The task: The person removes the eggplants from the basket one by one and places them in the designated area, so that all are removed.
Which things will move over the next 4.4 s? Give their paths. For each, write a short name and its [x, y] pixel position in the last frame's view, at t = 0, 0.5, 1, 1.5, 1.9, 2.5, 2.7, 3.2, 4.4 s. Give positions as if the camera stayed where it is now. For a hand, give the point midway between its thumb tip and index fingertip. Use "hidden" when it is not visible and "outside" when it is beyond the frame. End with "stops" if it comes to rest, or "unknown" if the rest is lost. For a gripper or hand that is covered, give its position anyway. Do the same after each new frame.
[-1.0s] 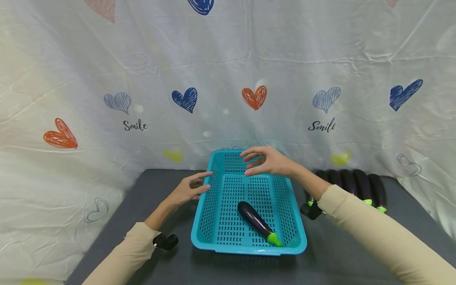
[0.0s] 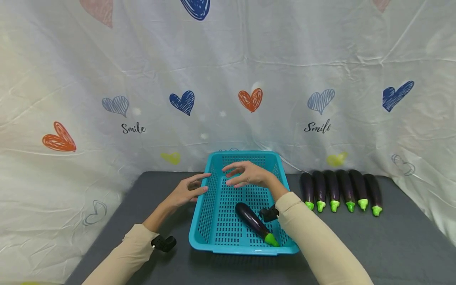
purple eggplant with green stem: [256, 223] [256, 223] [256, 223] [252, 223] [241, 214] [242, 215] [242, 214] [241, 211] [230, 183]
right hand: [223, 178] [226, 191] [228, 203] [226, 200] [226, 190] [227, 194] [228, 198] [229, 196] [227, 164]

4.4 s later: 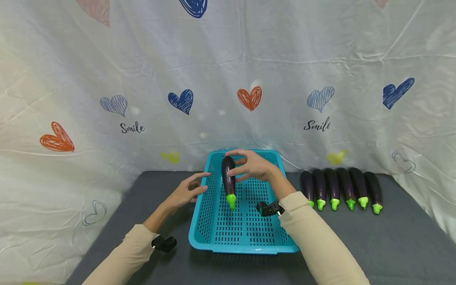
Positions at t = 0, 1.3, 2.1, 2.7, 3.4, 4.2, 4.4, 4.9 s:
purple eggplant with green stem: [229, 182] [263, 172] [297, 170] [338, 179] [366, 190] [392, 195] stops
right hand: [226, 163] [262, 151] [298, 148] [340, 157] [365, 167] [392, 173] [393, 174] [395, 177]

